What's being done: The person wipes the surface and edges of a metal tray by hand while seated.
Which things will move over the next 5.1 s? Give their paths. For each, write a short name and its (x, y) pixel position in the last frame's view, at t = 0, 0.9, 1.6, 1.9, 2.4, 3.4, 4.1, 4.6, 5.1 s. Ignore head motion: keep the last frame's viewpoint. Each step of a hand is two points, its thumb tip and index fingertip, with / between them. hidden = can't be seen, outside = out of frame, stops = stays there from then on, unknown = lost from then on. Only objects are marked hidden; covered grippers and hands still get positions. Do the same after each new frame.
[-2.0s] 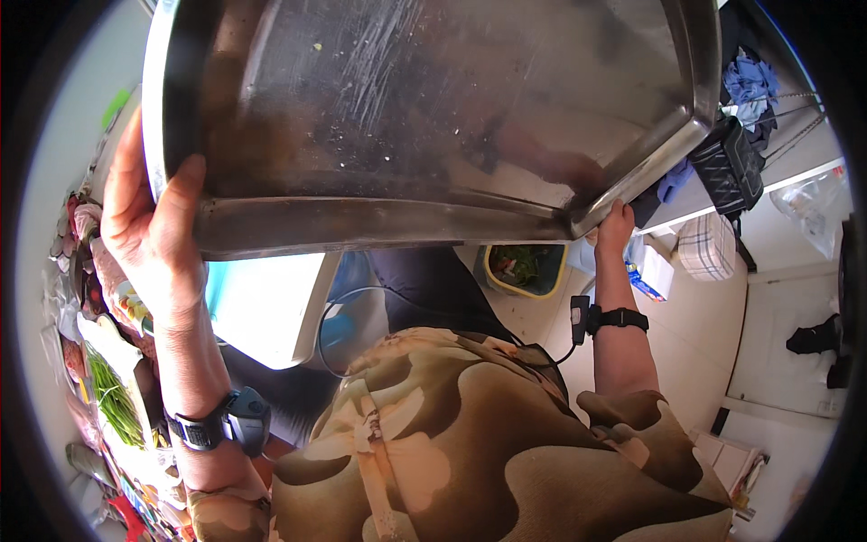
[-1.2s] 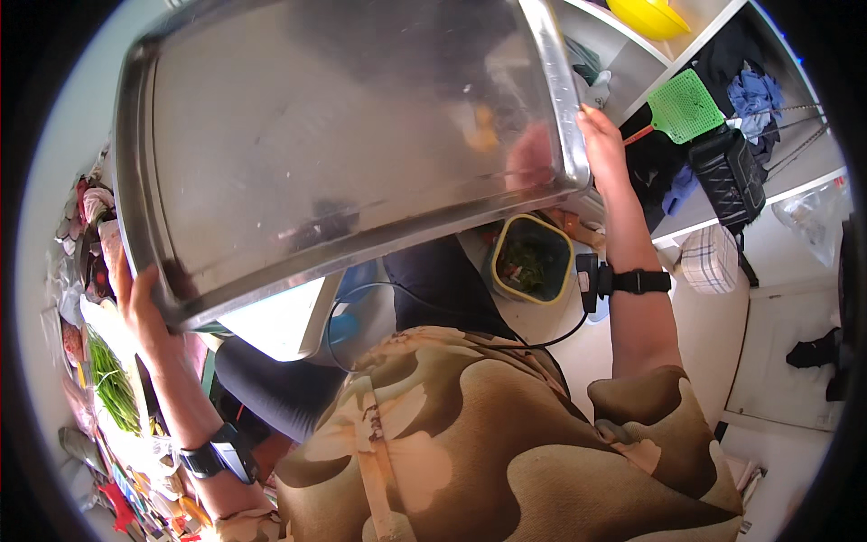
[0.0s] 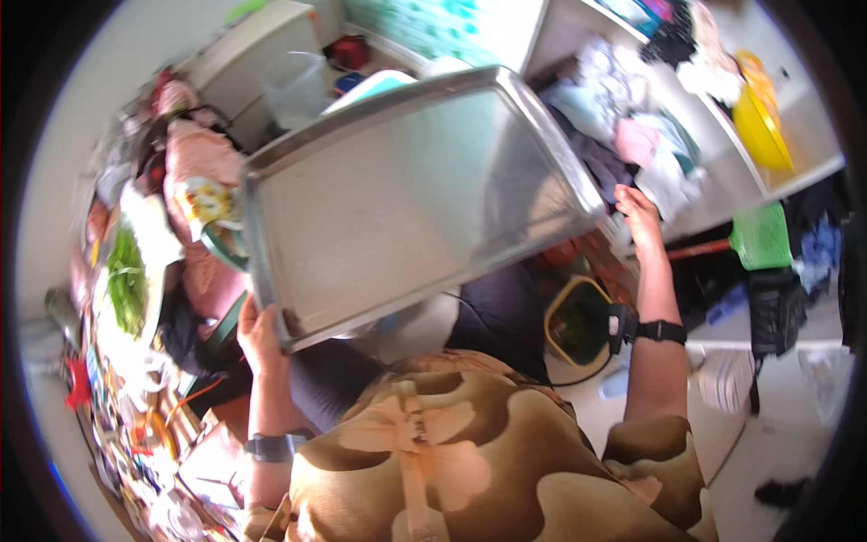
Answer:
large metal tray: (409, 201) (434, 197) (433, 196) (431, 196) (427, 201) stops
green fly swatter with red handle: (745, 241) (745, 241) (739, 238) (763, 242) (756, 249) (740, 229) (755, 262) (733, 242) (773, 274)
small waste bin with yellow rim: (578, 321) (577, 341) (587, 374) stops
left hand: (272, 309)/(265, 288) (275, 271)/(277, 243) (276, 272)/(280, 247) (272, 258)/(278, 234) (269, 259)/(274, 236) (266, 250)/(272, 232) (264, 254)/(267, 235) (256, 255)/(261, 238) (280, 247)/(284, 232)
right hand: (617, 191)/(616, 189) (606, 341)/(604, 340) (656, 251)/(658, 253) (690, 255)/(676, 263) (674, 271)/(661, 283) (653, 255)/(639, 268) (665, 263)/(652, 274) (652, 259)/(644, 268) (680, 246)/(671, 250)

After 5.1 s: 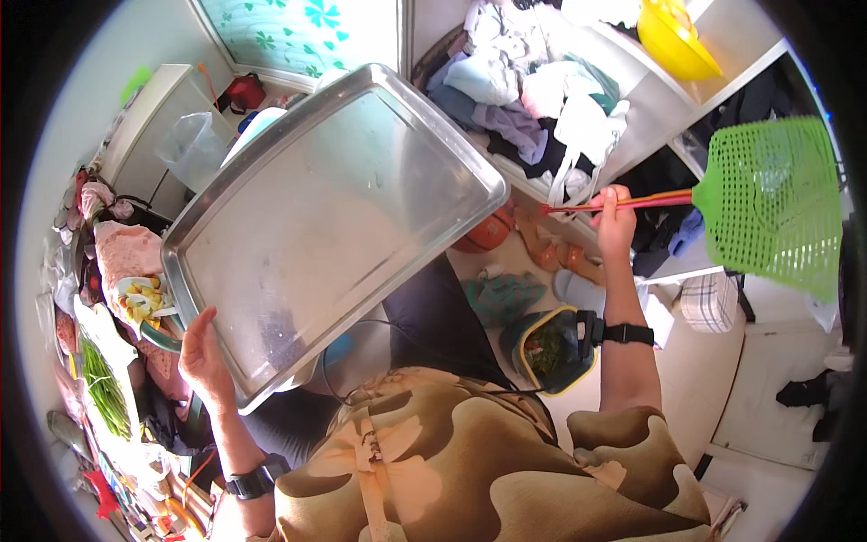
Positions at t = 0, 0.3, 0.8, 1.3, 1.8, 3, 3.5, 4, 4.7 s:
large metal tray: (325, 233) (298, 233) (298, 233) (298, 233) (298, 233) (296, 234) (318, 232) stops
green fly swatter with red handle: (721, 198) (712, 124) (350, 243) (297, 294) (212, 373) hidden hidden hidden hidden
left hand: (208, 327)/(207, 312) (202, 336)/(198, 321) (144, 388)/(169, 317) (237, 357)/(212, 316) (291, 302)/(249, 250) (188, 530)/(187, 525) unknown
right hand: (610, 189)/(602, 196) (613, 163)/(610, 157) (487, 118)/(482, 115) (418, 91)/(399, 80) (360, 74)/(340, 62) (399, 151)/(379, 124) (639, 45)/(649, 45) (709, 54)/(698, 61) (699, 58)/(690, 55)

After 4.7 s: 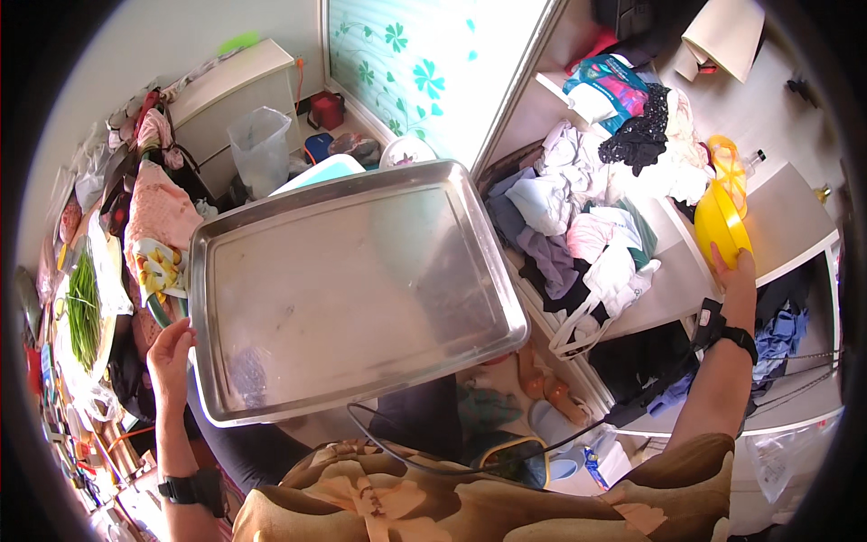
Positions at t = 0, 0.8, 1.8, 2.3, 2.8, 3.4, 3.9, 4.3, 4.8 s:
yellow plastic bowl: (722, 226) (641, 199) (225, 310) (225, 291) (218, 284) (225, 267) (188, 281) (206, 283) (226, 290)
left hand: (184, 336)/(185, 321) (234, 292)/(254, 275) (194, 348)/(210, 306) (182, 342)/(179, 294) (179, 333)/(172, 286) (172, 329)/(175, 286) (156, 323)/(176, 288) (174, 326)/(195, 289) (192, 330)/(212, 292)
right hand: (737, 244)/(731, 238) (677, 253)/(655, 248) (359, 249)/(346, 262) (306, 268)/(292, 270) (281, 262)/(277, 272) (302, 249)/(297, 261) (351, 237)/(351, 224) (385, 238)/(389, 217) (386, 232)/(384, 229)

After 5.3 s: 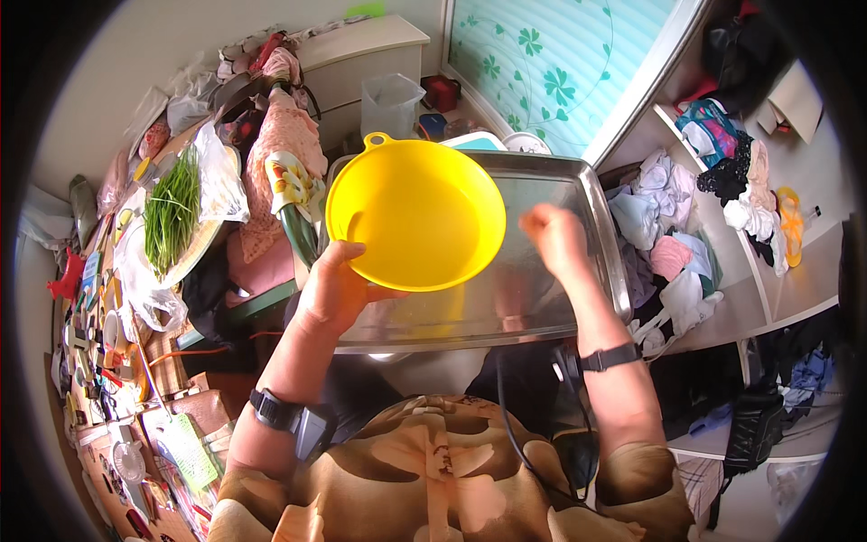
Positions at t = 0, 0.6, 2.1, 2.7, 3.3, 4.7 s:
yellow plastic bowl: (416, 215) (414, 225) (506, 207) (509, 205) (537, 177) (774, 259)
left hand: (355, 245)/(376, 221) (356, 250)/(378, 226) (433, 205)/(448, 205) (439, 216)/(452, 210) (446, 196)/(450, 193) (364, 259)/(364, 233)
right hand: (520, 222)/(526, 224) (533, 199)/(516, 201) (567, 213)/(554, 203) (563, 205)/(550, 189) (599, 202)/(582, 201) (786, 284)/(778, 281)

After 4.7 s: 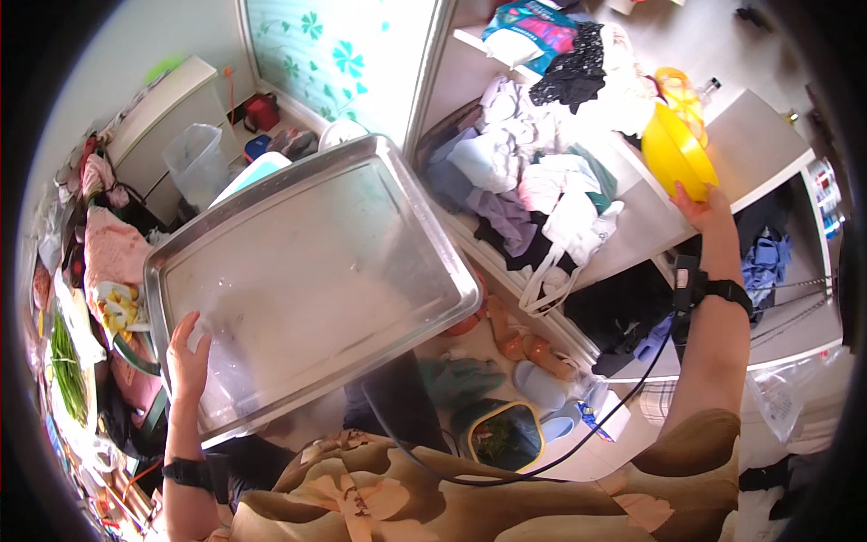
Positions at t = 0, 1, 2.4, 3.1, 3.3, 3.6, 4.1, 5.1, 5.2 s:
large metal tray: (309, 285) (290, 297) (280, 311) (298, 295) (293, 299) (277, 308) (254, 304) (260, 299) (261, 301)
left hand: (203, 341)/(194, 316) (199, 366)/(192, 342) (196, 356)/(189, 339) (251, 359)/(251, 333) (276, 366)/(278, 340) (187, 365)/(173, 338) (184, 379)/(168, 345) (187, 380)/(167, 341) (191, 394)/(170, 344)
right hand: (703, 176)/(692, 175) (294, 371)/(264, 337) (419, 307)/(411, 250) (363, 213)/(377, 193) (359, 225)/(373, 201) (384, 325)/(398, 312) (207, 349)/(191, 330) (207, 341)/(187, 319) (201, 303)/(186, 280)

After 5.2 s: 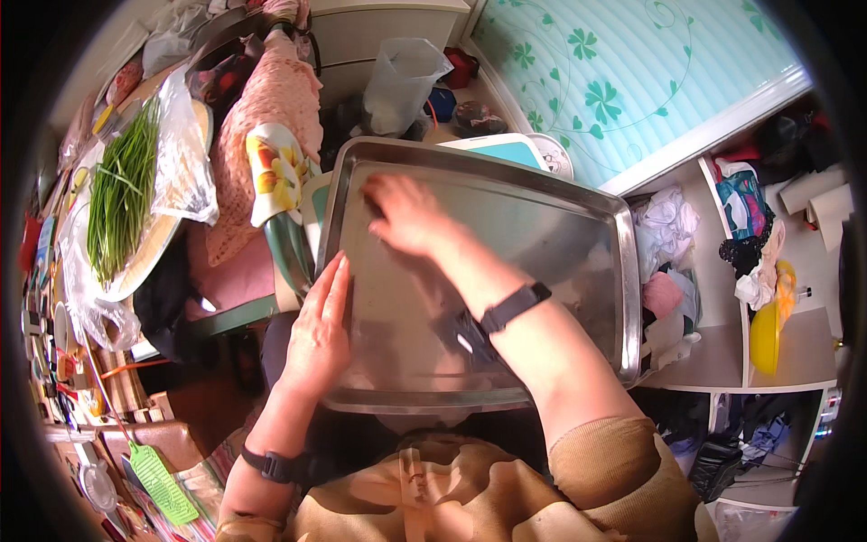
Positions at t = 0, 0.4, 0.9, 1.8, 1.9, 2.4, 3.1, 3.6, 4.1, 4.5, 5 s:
large metal tray: (477, 278) (483, 282) (476, 286) (478, 283) (473, 286) (488, 295) (481, 291) (481, 299) (468, 288) (463, 277) (475, 274)
left hand: (326, 327)/(342, 260) (325, 320)/(350, 262) (312, 326)/(344, 264) (315, 325)/(347, 267) (313, 325)/(345, 265) (318, 311)/(350, 256) (313, 313)/(346, 266) (314, 311)/(352, 264) (330, 299)/(347, 259) (335, 314)/(351, 266) (345, 315)/(364, 264)
right hand: (374, 227)/(368, 191) (557, 191)/(553, 193) (584, 208)/(585, 207) (596, 234)/(607, 222) (594, 251)/(604, 246) (506, 366)/(503, 358) (614, 325)/(614, 321) (555, 356)/(558, 361) (342, 353)/(330, 353) (363, 332)/(350, 320) (377, 205)/(378, 162)

